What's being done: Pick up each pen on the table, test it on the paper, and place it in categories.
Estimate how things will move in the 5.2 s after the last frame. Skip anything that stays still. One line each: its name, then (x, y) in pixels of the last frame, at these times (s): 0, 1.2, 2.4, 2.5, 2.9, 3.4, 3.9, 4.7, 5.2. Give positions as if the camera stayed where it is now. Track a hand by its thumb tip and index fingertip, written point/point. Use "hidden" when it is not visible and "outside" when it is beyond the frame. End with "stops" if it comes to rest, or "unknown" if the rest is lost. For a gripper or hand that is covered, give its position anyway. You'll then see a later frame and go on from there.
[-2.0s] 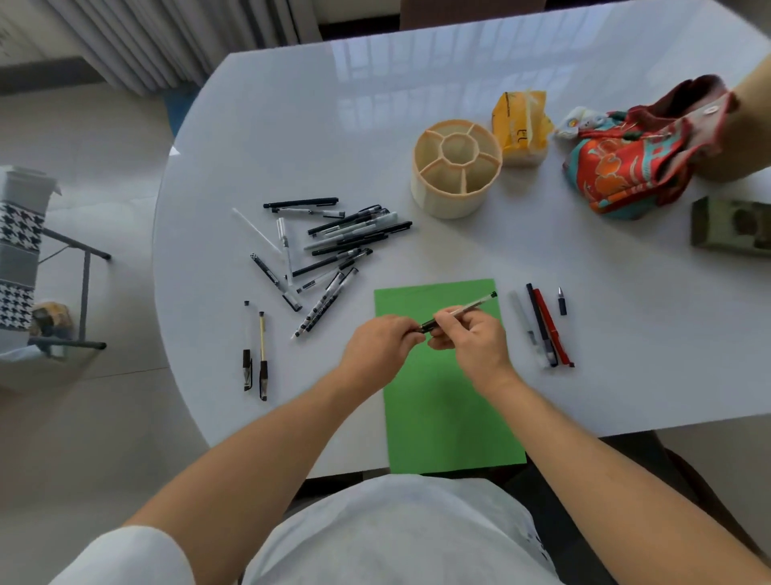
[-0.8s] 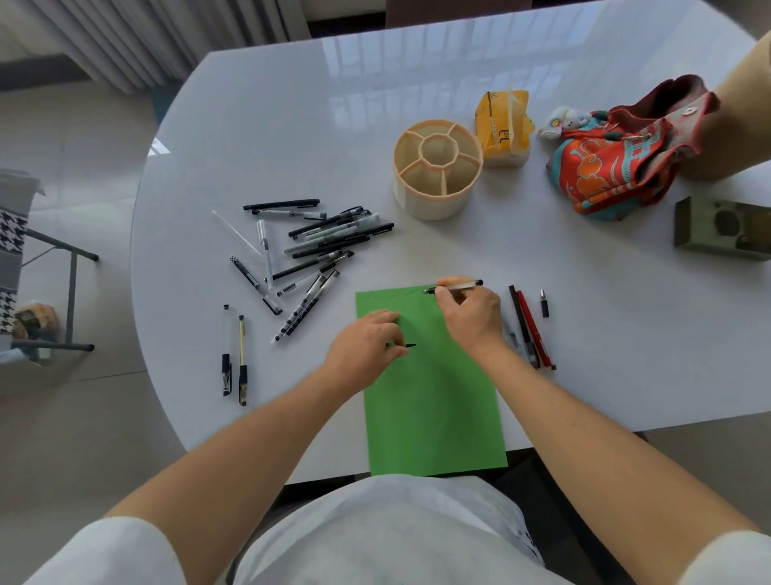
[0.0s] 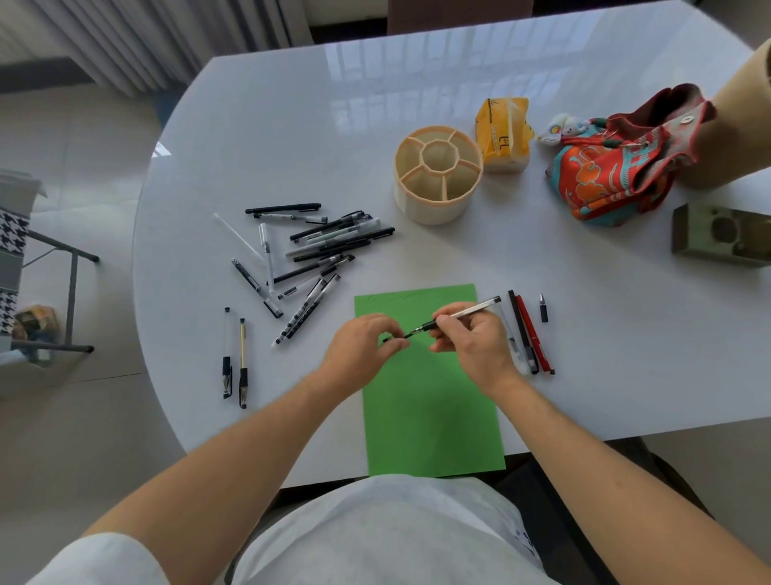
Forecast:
clear pen with black grip and cap: (455, 316) (212, 352) (215, 360) stops
black pen with white lettering: (312, 308) (311, 321) (467, 298) (460, 297) (444, 290) (461, 301) (429, 319) (501, 319) (505, 328)
left hand: (407, 341)/(401, 337) (221, 382)/(207, 382) (401, 349)/(391, 344) (403, 356)/(393, 351) (402, 355)/(392, 350) (400, 338)/(392, 334) (391, 339)/(383, 346) (332, 364)/(337, 346) (337, 379)/(343, 353)
right hand: (441, 318)/(435, 320) (340, 302)/(329, 304) (450, 299)/(448, 301) (444, 298)/(440, 303) (435, 289)/(431, 286) (443, 305)/(437, 306) (410, 329)/(405, 335) (510, 338)/(512, 324) (316, 304)/(296, 299)

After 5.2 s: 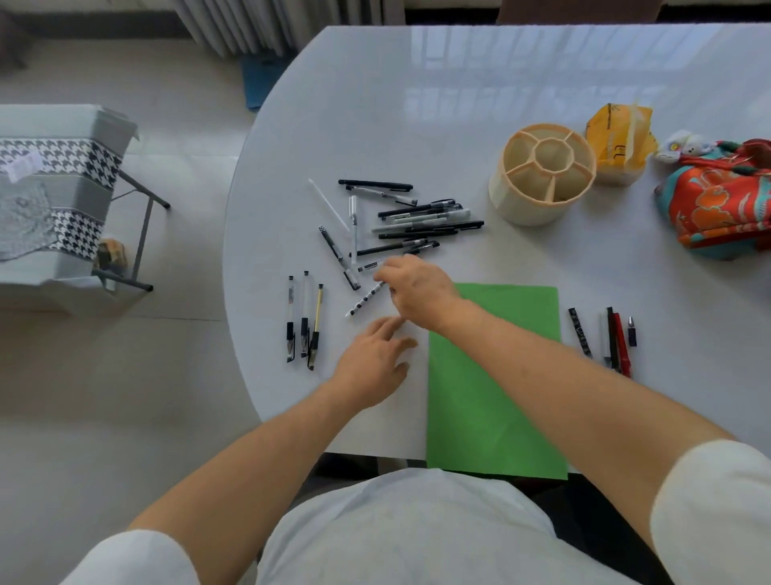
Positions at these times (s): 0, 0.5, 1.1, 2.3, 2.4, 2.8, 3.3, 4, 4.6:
white pen with black spots: (367, 297) (462, 279) (536, 311) (553, 317) (540, 321) (529, 324) (573, 325) (578, 341) (578, 341)
clear pen with black grip and cap: (377, 263) (377, 263) (377, 263) (377, 263) (377, 263) (377, 263) (381, 263) (386, 262) (503, 301)
green paper sheet: (495, 376) (495, 376) (495, 376) (495, 376) (495, 376) (495, 376) (492, 376) (455, 376) (455, 376)
left hand: (405, 361)/(412, 337) (411, 328)/(406, 319) (493, 319)/(482, 328) (479, 327)/(479, 325) (480, 328)/(480, 327) (483, 335)/(476, 341) (454, 378)/(464, 336) (408, 373)/(428, 337) (458, 329)/(452, 304)
right hand: (398, 284)/(379, 275) (455, 290)/(453, 284) (528, 307)/(516, 316) (534, 316)/(525, 315) (525, 320)/(516, 321) (512, 326)/(504, 334) (569, 340)/(570, 334) (421, 261)/(405, 254) (484, 311)/(483, 310)

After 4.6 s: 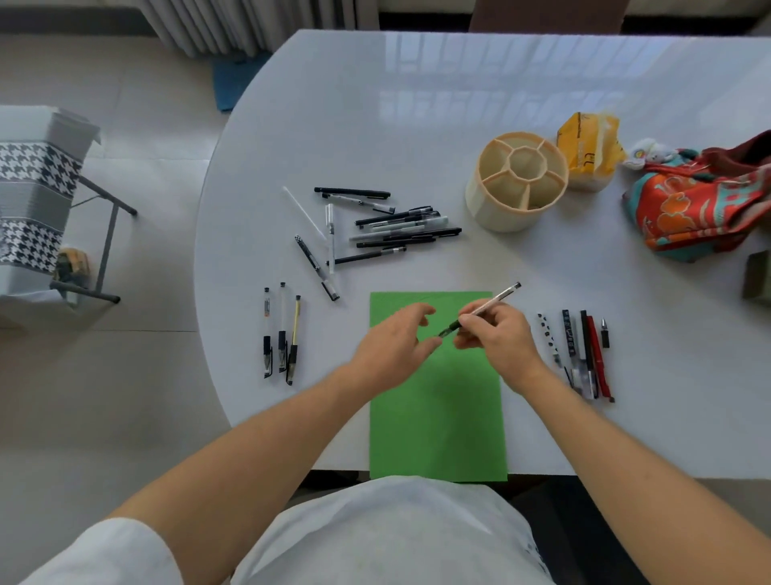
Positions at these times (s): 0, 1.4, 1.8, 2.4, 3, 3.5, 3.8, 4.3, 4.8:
clear pen with black grip and cap: (482, 309) (521, 304) (487, 330) (356, 309) (305, 327) (303, 337) stops
black patterned pen with clear cap: (317, 268) (317, 268) (317, 268) (317, 268) (340, 271) (455, 321) (507, 305) (498, 298) (513, 297)
left hand: (439, 338)/(432, 313) (431, 343)/(426, 335) (446, 344)/(440, 340) (343, 341)/(340, 344) (313, 354)/(295, 350) (421, 342)/(419, 350) (429, 324)/(421, 339) (418, 349)/(414, 345) (419, 341)/(415, 335)
right hand: (464, 319)/(463, 318) (503, 301)/(497, 303) (470, 332)/(465, 333) (380, 286)/(382, 296) (354, 301)/(355, 282) (439, 324)/(434, 338) (482, 305)/(479, 318) (482, 296)/(477, 299) (496, 297)/(493, 297)

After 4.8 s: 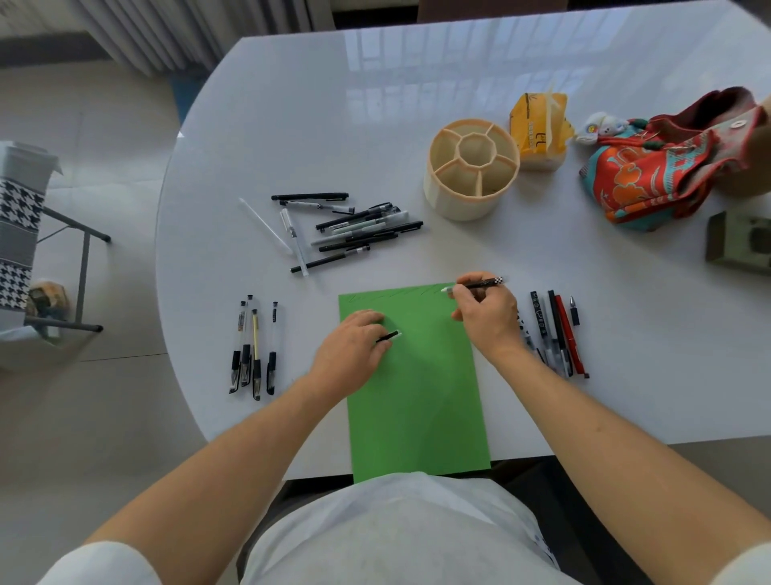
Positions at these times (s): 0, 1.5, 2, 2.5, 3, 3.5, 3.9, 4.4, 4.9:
black patterned pen with clear cap: (475, 285) hidden hidden hidden (511, 333) stops
black pen with clear cap: (330, 258) (330, 258) (333, 269) (451, 298) (442, 320) (482, 292) (434, 299) (454, 303) (435, 326)
left hand: (389, 339)/(386, 333) (367, 369)/(375, 338) (357, 375)/(373, 341) (387, 351)/(378, 335) (406, 333)/(392, 342) (347, 341)/(340, 355) (377, 358)/(372, 359) (382, 346)/(375, 348) (400, 344)/(389, 355)
right hand: (460, 286)/(457, 287) (475, 301)/(464, 286) (360, 268)/(347, 262) (436, 304)/(435, 307) (426, 320)/(423, 330) (468, 292)/(463, 298) (423, 300)/(418, 297) (440, 303)/(435, 305) (419, 328)/(415, 332)

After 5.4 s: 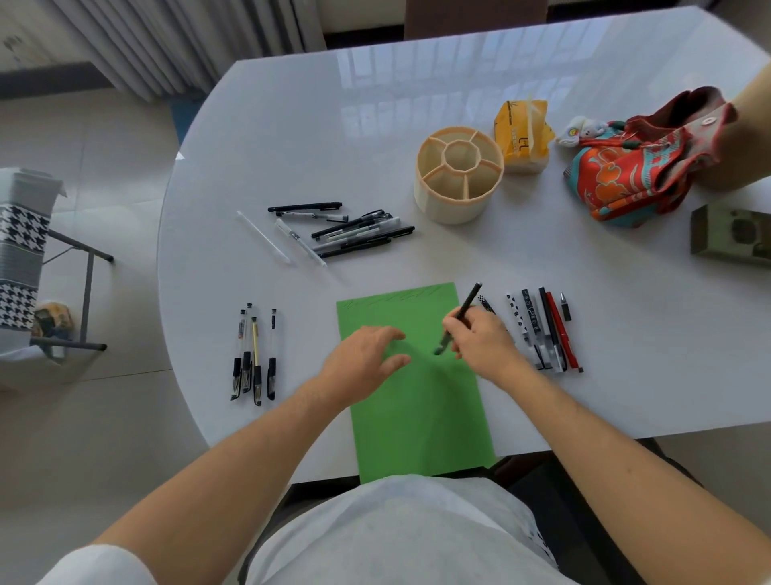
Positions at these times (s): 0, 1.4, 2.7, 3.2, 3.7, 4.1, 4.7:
black pen with clear cap: (459, 317) (510, 312) stops
black marker pen: (354, 248) (423, 305) (463, 306) (431, 331) (458, 312) (484, 306) hidden
green paper sheet: (412, 381) (412, 381) (412, 381) (412, 381) (412, 381) (438, 378) (425, 381)
left hand: (408, 357)/(401, 338) (392, 340)/(388, 324) (383, 351)/(379, 351) (395, 345)/(391, 349) (404, 357)/(395, 333) (368, 373)/(374, 348) (353, 381)/(363, 358)
right hand: (448, 319)/(446, 327) (416, 307)/(412, 310) (453, 305)/(450, 305) (428, 327)/(424, 331) (449, 309)/(449, 316) (493, 319)/(494, 302) (400, 248)/(386, 240)

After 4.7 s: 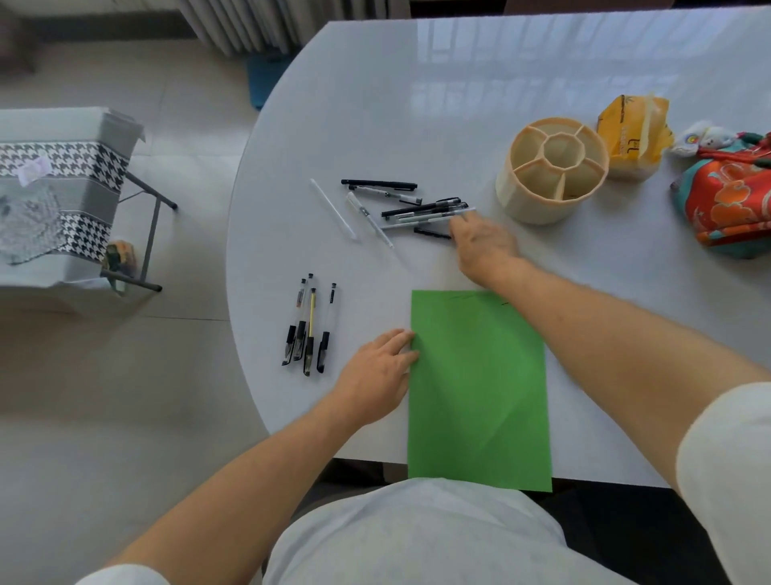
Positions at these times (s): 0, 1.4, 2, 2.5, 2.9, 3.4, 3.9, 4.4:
black marker pen: (443, 235) (541, 302) (541, 302) (513, 341) (521, 338) (544, 333) (592, 351) (592, 351)
light gray pen: (423, 221) (423, 221) (423, 221) (423, 221) (423, 221) (423, 221) (423, 221) (411, 232)
left hand: (404, 370)/(416, 348) (434, 364)/(428, 360) (436, 359)/(429, 357) (450, 349)/(442, 343) (460, 344)/(447, 356) (473, 355)/(463, 336) (417, 358)/(429, 331) (409, 365)/(426, 334)
right hand: (472, 242)/(459, 231) (518, 295)/(511, 298) (521, 297)/(515, 296) (493, 332)/(490, 333) (480, 329)/(476, 336) (510, 323)/(508, 330) (525, 281)/(529, 263) (437, 241)/(429, 231)

